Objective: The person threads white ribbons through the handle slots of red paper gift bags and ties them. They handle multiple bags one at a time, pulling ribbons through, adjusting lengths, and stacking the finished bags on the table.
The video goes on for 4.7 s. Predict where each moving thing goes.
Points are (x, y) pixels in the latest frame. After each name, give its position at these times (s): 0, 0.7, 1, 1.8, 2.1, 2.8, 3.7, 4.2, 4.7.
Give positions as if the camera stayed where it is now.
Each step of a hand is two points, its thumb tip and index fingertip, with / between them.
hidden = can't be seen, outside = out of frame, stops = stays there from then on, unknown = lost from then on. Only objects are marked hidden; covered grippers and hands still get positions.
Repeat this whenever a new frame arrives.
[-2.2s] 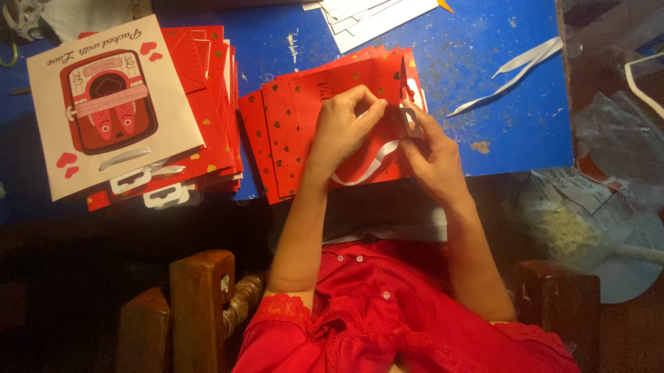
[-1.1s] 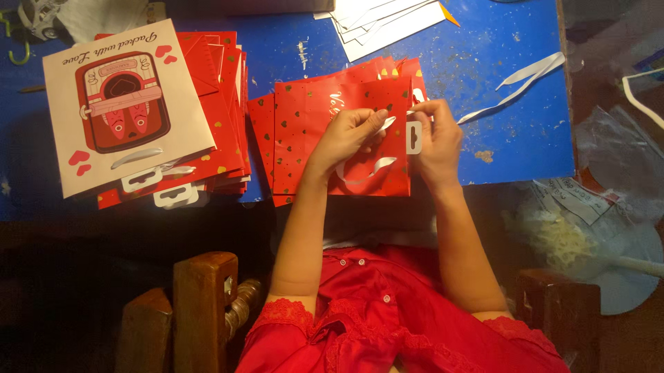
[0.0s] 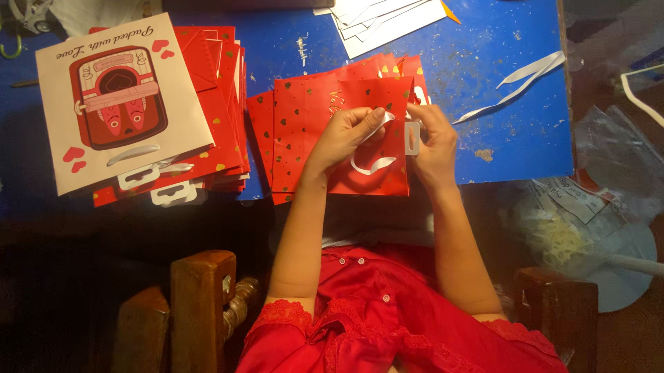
red gift bag with gold hearts: (340, 136) (341, 136) (341, 136) (341, 136) (340, 134) (328, 129) (380, 74) (337, 111) (335, 112)
white ribbon: (356, 161) (366, 147) (365, 145) (421, 122) (408, 114) (354, 121) (477, 116) hidden hidden
left hand: (379, 110)/(381, 134) (378, 111)/(383, 128) (377, 111)/(379, 130) (420, 168)/(388, 133) (397, 150)/(374, 134) (348, 154)/(339, 154) (380, 191)/(373, 189) (405, 148)/(388, 127) (399, 145)/(375, 127)
right hand: (403, 126)/(405, 108) (413, 127)/(408, 111) (412, 116)/(410, 115) (458, 101)/(453, 98) (470, 103)/(468, 88) (374, 173)/(366, 147) (423, 135)/(421, 126) (451, 130)/(449, 114) (452, 129)/(457, 124)

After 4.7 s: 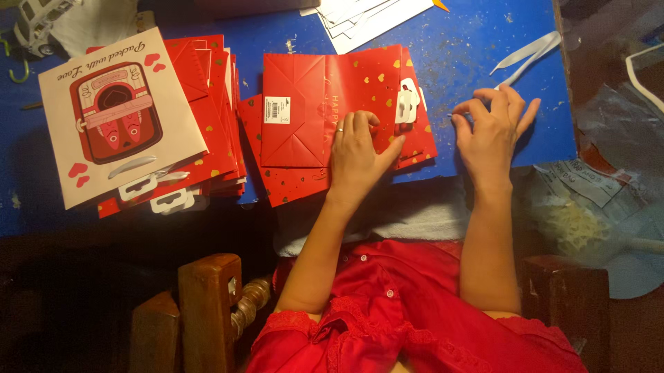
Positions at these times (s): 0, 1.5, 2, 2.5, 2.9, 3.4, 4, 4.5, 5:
white ribbon: (521, 68) hidden hidden hidden (387, 122) (389, 136) (390, 141) (376, 128) (358, 125)
left hand: (398, 139)/(373, 123) (387, 133)/(380, 132) (383, 134)/(379, 130) (384, 132)/(378, 131) (381, 125)/(371, 127) (379, 124)/(373, 128) (357, 120)/(358, 120) (377, 131)/(378, 118) (355, 124)/(357, 123)

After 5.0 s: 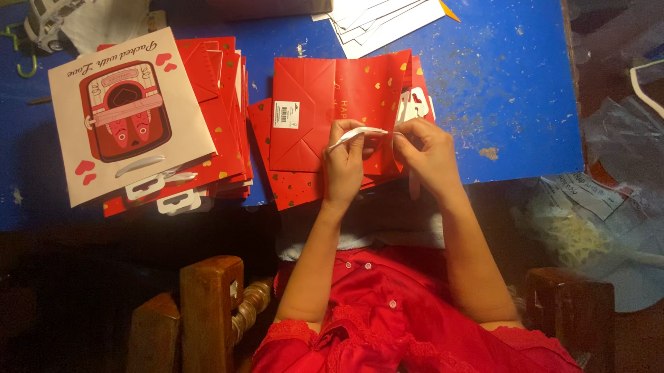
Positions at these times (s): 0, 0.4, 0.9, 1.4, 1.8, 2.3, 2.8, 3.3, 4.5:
white ribbon: (365, 131) (353, 126) (359, 122) (354, 125) (346, 124) (351, 121) (320, 124) (355, 92) (301, 90)
left hand: (360, 129)/(363, 128) (344, 126)/(347, 123) (378, 131)/(374, 121) (364, 124)/(365, 126) (344, 118)/(344, 115) (381, 133)/(383, 125) (333, 124)/(337, 122) (343, 127)/(350, 114) (223, 35)/(208, 1)

